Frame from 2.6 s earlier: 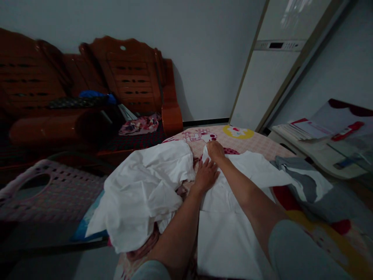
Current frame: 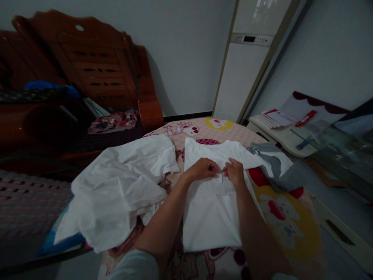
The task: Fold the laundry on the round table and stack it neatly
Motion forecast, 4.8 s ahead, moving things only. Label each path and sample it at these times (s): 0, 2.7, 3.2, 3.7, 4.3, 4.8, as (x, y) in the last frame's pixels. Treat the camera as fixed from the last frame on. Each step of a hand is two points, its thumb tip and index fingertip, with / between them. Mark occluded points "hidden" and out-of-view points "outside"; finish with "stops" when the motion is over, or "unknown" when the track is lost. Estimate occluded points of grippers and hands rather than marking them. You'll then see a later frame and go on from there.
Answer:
white T-shirt: (213, 191) (221, 191) (221, 193) (221, 194) (216, 192) (216, 192)
left hand: (214, 175)/(216, 173) (216, 164)/(209, 164) (219, 162)/(216, 163) (217, 165)/(213, 164) (218, 167)/(213, 163) (217, 166)/(213, 157)
right hand: (227, 163)/(227, 158) (238, 147)/(234, 144) (233, 140)/(230, 141) (234, 140)/(233, 138) (229, 180)/(231, 182) (227, 179)/(229, 184)

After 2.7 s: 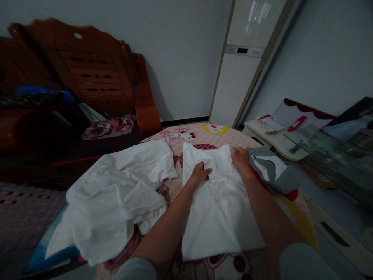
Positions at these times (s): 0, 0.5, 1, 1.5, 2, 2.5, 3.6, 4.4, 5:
left hand: (214, 169)/(207, 169) (217, 166)/(214, 168) (215, 169)/(211, 169) (216, 171)/(211, 167) (215, 171)/(211, 162) unknown
right hand: (235, 151)/(231, 149) (230, 145)/(227, 145) (231, 145)/(229, 143) (227, 185)/(229, 186) (225, 183)/(227, 188) (221, 183)/(219, 177) (224, 182)/(221, 178) (224, 181)/(221, 177) (239, 202)/(230, 194)

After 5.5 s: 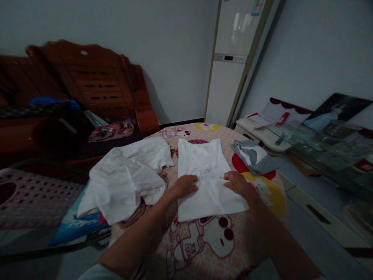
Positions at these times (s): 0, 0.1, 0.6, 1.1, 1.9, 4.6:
white T-shirt: (208, 179) (208, 179) (207, 168) (203, 165) (204, 163) (204, 167)
left hand: (196, 188)/(197, 182) (195, 188)/(198, 182) (192, 152)/(194, 149) (189, 156)/(191, 150) unknown
right hand: (227, 183)/(224, 181) (229, 182)/(226, 181) (224, 149)/(220, 148) (220, 152)/(217, 148) (231, 171)/(231, 167) (220, 144)/(222, 141)

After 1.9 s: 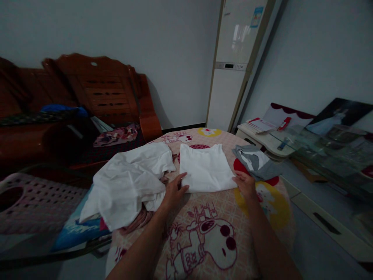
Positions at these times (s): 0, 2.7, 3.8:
white T-shirt: (206, 169) (206, 172) (207, 178)
right hand: (233, 177)/(233, 172) (221, 149)/(223, 147) (232, 165)/(233, 172)

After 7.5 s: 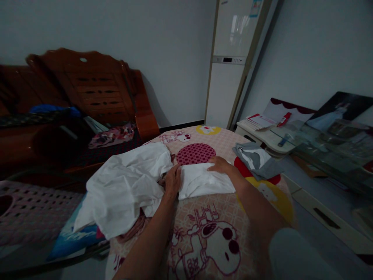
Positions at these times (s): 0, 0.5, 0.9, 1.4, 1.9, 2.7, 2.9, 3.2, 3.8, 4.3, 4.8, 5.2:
white T-shirt: (205, 180) (222, 164) (247, 156) (256, 161) (254, 160) (259, 160) (261, 162) stops
white T-shirt: (126, 184) (126, 184) (126, 184) (126, 184) (126, 184) (126, 184) (126, 184) (126, 184) (126, 184) (126, 184) (130, 187) (153, 194)
left hand: (179, 168)/(181, 164) (178, 168)/(179, 163) (179, 168)/(181, 163) (181, 169)/(182, 164) (181, 169)/(182, 164) (182, 170)/(182, 165) (182, 171)/(183, 165) (182, 173)/(184, 166) (179, 177)/(182, 169) (177, 197)/(183, 187) (152, 192)/(148, 183) (194, 202)/(199, 199)
right hand: (208, 169)/(208, 164) (226, 155)/(228, 152) (253, 145)/(256, 144) (264, 156)/(266, 157) (256, 147)/(256, 145) (243, 152)/(244, 147) (237, 152)/(238, 146) (215, 170)/(213, 166) (213, 172)/(212, 167) (215, 189)/(212, 181) (217, 197)/(216, 189) (201, 213)/(200, 199)

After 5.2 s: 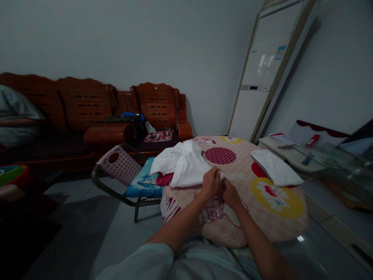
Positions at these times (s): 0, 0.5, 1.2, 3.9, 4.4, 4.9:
white T-shirt: (191, 166) (224, 175) (221, 172) (213, 163) (224, 164) (222, 156)
left hand: (218, 174)/(221, 173) (212, 177)/(214, 170) (194, 149)/(196, 155) (201, 167)/(200, 169) (188, 143)/(190, 149) (203, 153)/(201, 146)
right hand: (221, 187)/(220, 180) (255, 185)/(256, 183) unknown

